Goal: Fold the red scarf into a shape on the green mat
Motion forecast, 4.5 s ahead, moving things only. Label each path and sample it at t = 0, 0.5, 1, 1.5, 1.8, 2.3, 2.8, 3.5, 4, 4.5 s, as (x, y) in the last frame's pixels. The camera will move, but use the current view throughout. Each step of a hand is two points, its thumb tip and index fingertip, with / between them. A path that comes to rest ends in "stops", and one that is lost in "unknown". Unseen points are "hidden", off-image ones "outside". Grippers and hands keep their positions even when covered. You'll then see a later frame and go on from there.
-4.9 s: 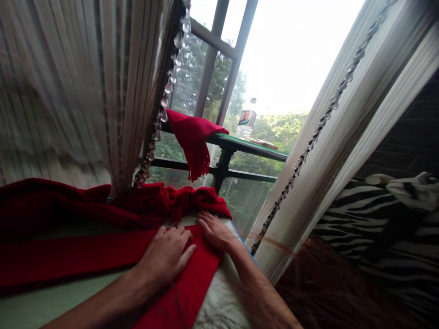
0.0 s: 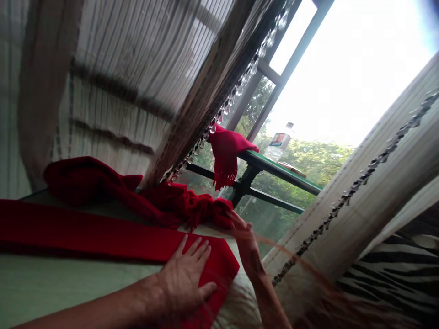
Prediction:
right hand: (250, 223)/(233, 212) (242, 224)/(224, 217) (233, 224)/(214, 217) (229, 226)/(212, 218) (224, 230)/(214, 219) (211, 238)/(207, 225) (211, 241)/(207, 228) stops

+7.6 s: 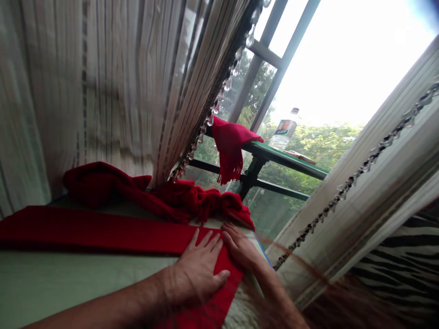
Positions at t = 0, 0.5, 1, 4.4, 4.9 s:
red scarf folded into a long strip: (141, 236) (141, 236) (141, 236) (148, 242) (147, 241)
left hand: (231, 273)/(224, 239) (231, 271)/(224, 239) (230, 274)/(225, 241) (97, 215)/(106, 216) (105, 203)/(94, 216)

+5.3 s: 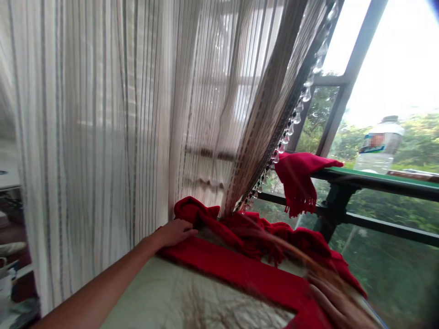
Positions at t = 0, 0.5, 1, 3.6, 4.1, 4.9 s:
left hand: (198, 231)/(189, 238) (205, 232)/(196, 241) (214, 239)/(205, 249) (213, 253)/(218, 237) (223, 266)/(225, 246) (236, 280)/(237, 271)
right hand: (316, 287)/(305, 280) (314, 291)/(302, 277) (315, 290)/(304, 276) (309, 287)/(299, 270) (299, 286)/(292, 271) (306, 284)/(299, 272)

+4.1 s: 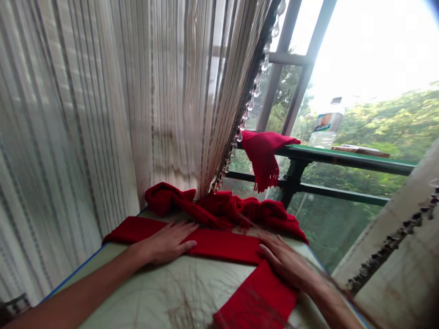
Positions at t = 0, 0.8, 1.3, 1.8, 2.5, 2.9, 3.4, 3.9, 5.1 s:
left hand: (196, 243)/(199, 225) (203, 251)/(207, 245) unknown
right hand: (261, 246)/(257, 236) (267, 244)/(263, 236) (268, 244)/(265, 236) (268, 243)/(264, 235) (261, 246)/(258, 235) (263, 247)/(258, 236) (281, 235)/(272, 225) (289, 232)/(278, 225) unknown

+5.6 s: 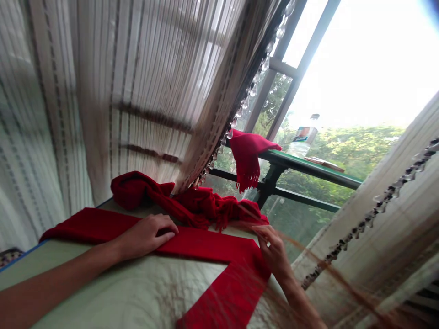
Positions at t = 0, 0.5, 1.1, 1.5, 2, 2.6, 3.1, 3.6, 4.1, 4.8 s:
left hand: (174, 233)/(178, 235) (174, 235)/(183, 227) (177, 238)/(183, 227) (176, 237)/(182, 227) (177, 237)/(183, 227) (177, 238)/(183, 226) (177, 238)/(184, 228) (177, 238)/(184, 228) (176, 238)/(183, 228) (186, 260)/(196, 239)
right hand: (259, 233)/(252, 229) (251, 236)/(246, 232) (250, 235)/(243, 233) (247, 238)/(242, 232) (236, 246)/(237, 233) stops

